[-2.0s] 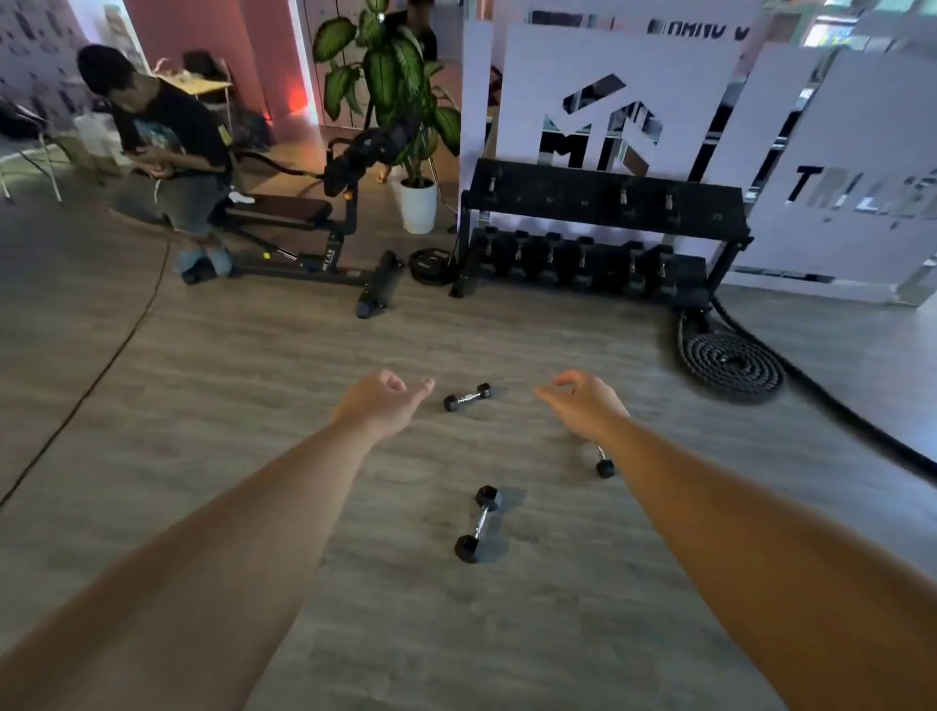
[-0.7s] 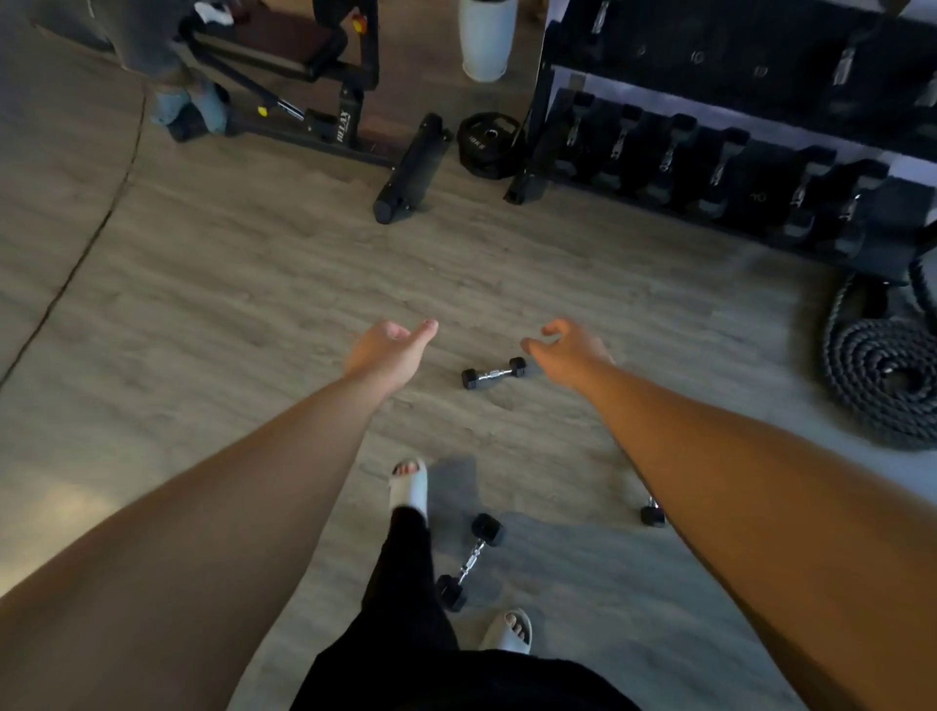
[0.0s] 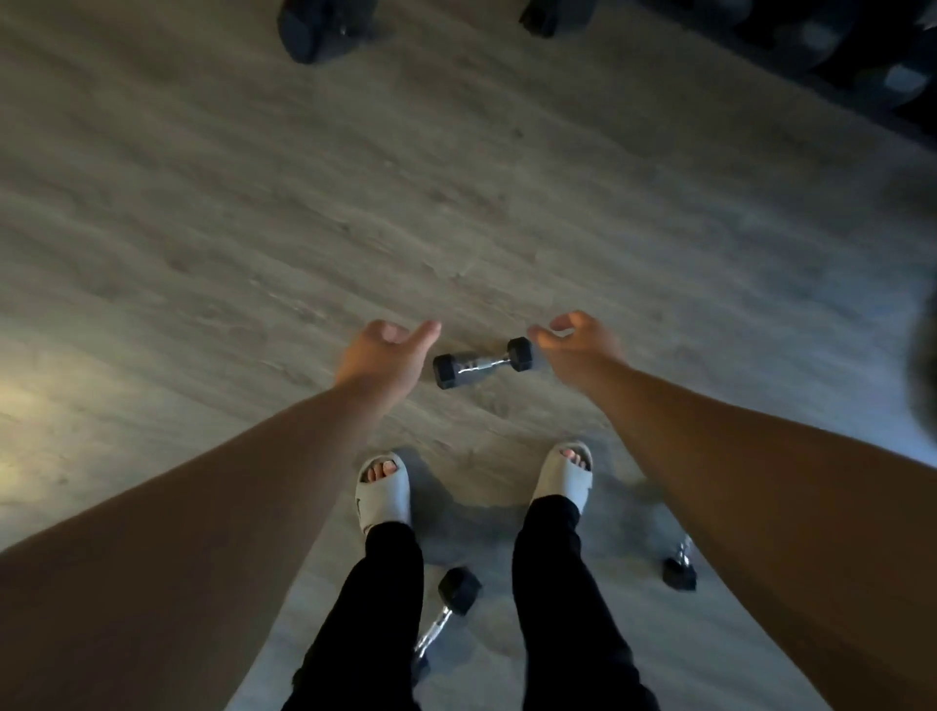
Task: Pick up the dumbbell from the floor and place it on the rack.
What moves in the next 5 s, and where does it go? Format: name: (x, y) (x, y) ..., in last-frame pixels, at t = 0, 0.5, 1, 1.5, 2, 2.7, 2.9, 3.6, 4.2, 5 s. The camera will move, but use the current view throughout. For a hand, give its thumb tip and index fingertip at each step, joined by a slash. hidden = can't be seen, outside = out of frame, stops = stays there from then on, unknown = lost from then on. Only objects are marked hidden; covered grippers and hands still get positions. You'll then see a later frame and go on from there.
small black hex dumbbell: (482, 364) (482, 364) (486, 349) (594, 166) outside outside outside outside outside outside
left hand: (433, 314)/(415, 338) (465, 329)/(436, 343) (461, 339)/(445, 337) (584, 94)/(538, 85) outside outside outside outside outside outside
right hand: (526, 324)/(544, 327) (505, 330)/(524, 325) (515, 338)/(524, 334) (657, 167)/(673, 182) outside outside outside outside outside outside

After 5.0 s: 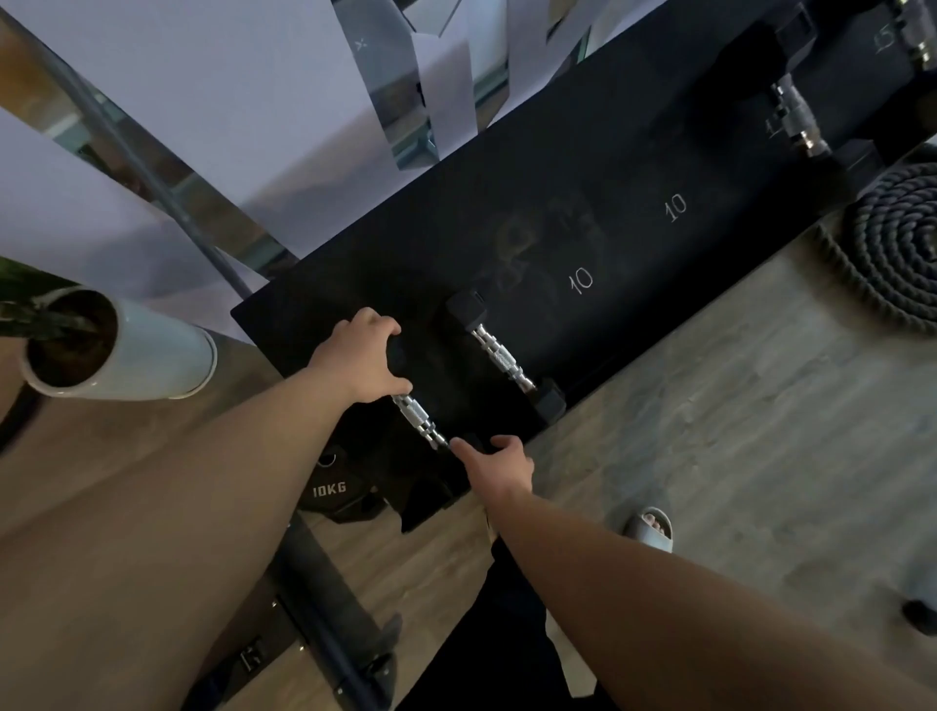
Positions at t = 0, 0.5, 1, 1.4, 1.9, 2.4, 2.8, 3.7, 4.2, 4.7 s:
black hex dumbbell: (420, 421) (413, 412) (459, 362) (583, 265) (685, 199) (709, 193) (704, 203) stops
left hand: (412, 388)/(397, 330) (382, 391)/(381, 318) (429, 338)/(421, 251) (558, 240)/(548, 156) (671, 164)/(666, 93) (682, 148)/(692, 95) (737, 108)/(715, 90) outside outside outside
right hand: (454, 436)/(493, 440) (441, 444)/(486, 444) (498, 394)/(540, 393) (615, 298)/(645, 307) (714, 231)/(744, 246) (736, 241)/(759, 250) (839, 168)/(839, 182) unknown

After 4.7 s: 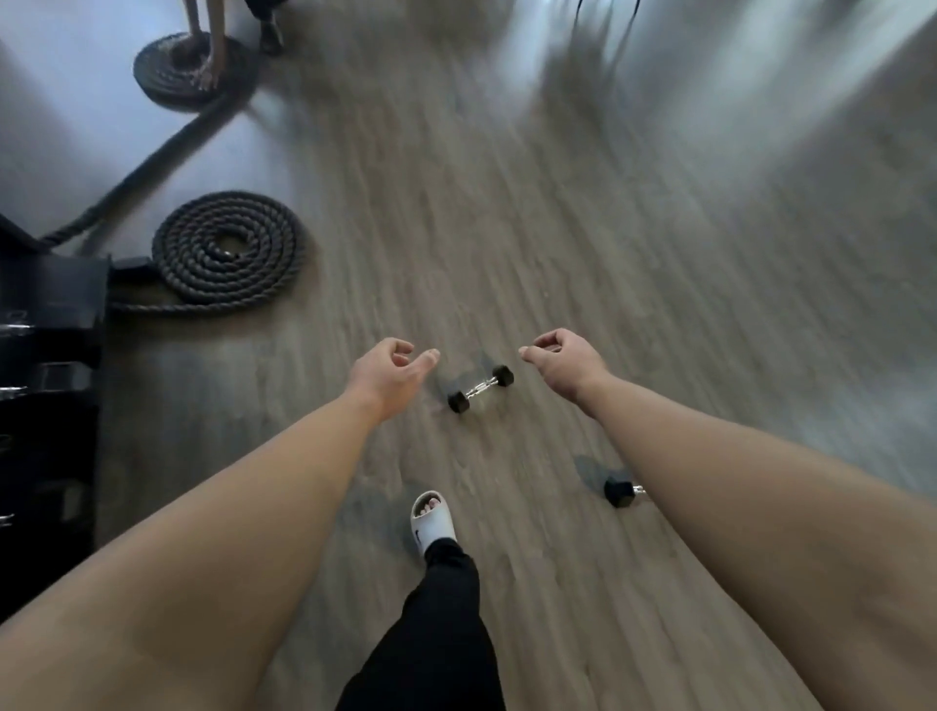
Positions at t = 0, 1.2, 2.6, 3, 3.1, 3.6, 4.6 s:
small black hex dumbbell: (480, 388) (481, 395) (201, 385) outside outside outside outside
left hand: (439, 343)/(419, 348) (463, 376)/(448, 391) (125, 390)/(54, 394) outside outside outside outside
right hand: (523, 343)/(534, 344) (491, 362)/(500, 362) (241, 379)/(263, 384) outside outside outside outside

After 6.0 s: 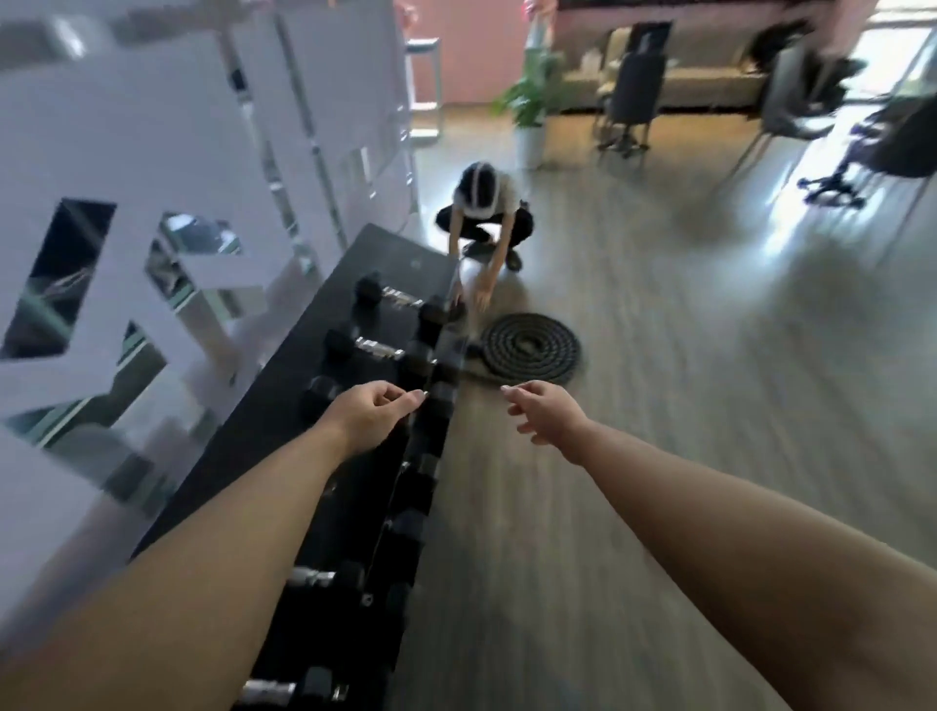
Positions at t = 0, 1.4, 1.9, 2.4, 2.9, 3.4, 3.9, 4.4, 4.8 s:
black hex dumbbell: hidden outside outside outside outside outside outside outside (903, 428)
left hand: (435, 388)/(424, 405) outside outside outside outside outside/(926, 656) outside/(917, 647) outside/(914, 508) (893, 410)/(833, 408)
right hand: (513, 385)/(517, 400) outside outside outside outside outside outside outside outside

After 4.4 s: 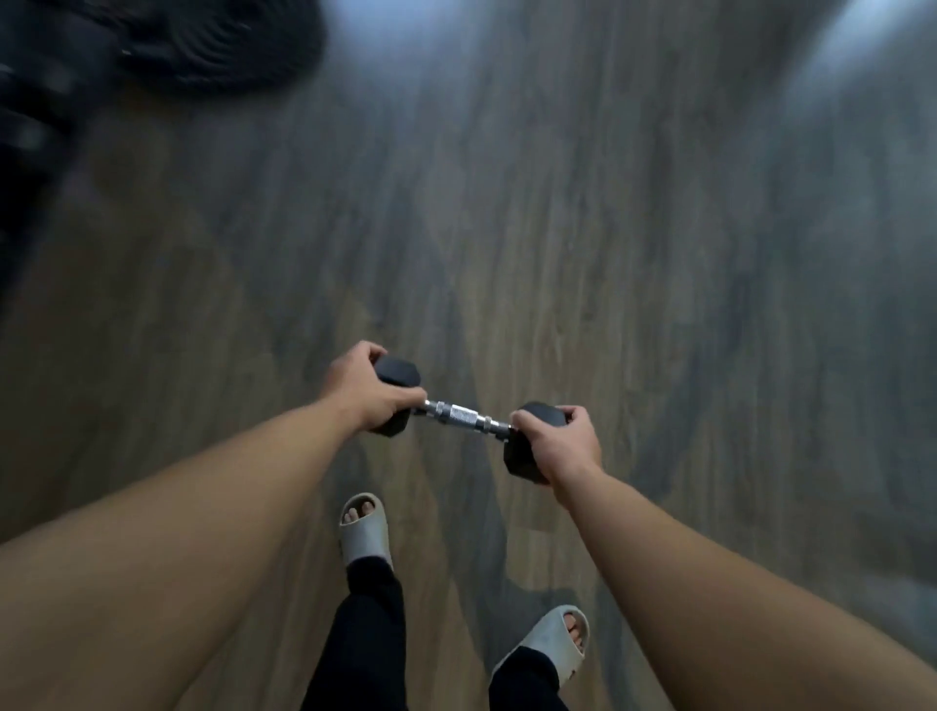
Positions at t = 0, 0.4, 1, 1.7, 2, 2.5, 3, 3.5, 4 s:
black hex dumbbell: (464, 418) (105, 211) outside outside outside outside outside outside outside
left hand: (420, 389)/(381, 359) outside outside outside outside outside outside outside outside
right hand: (505, 407)/(535, 409) (109, 144)/(215, 154) outside outside outside outside outside outside outside

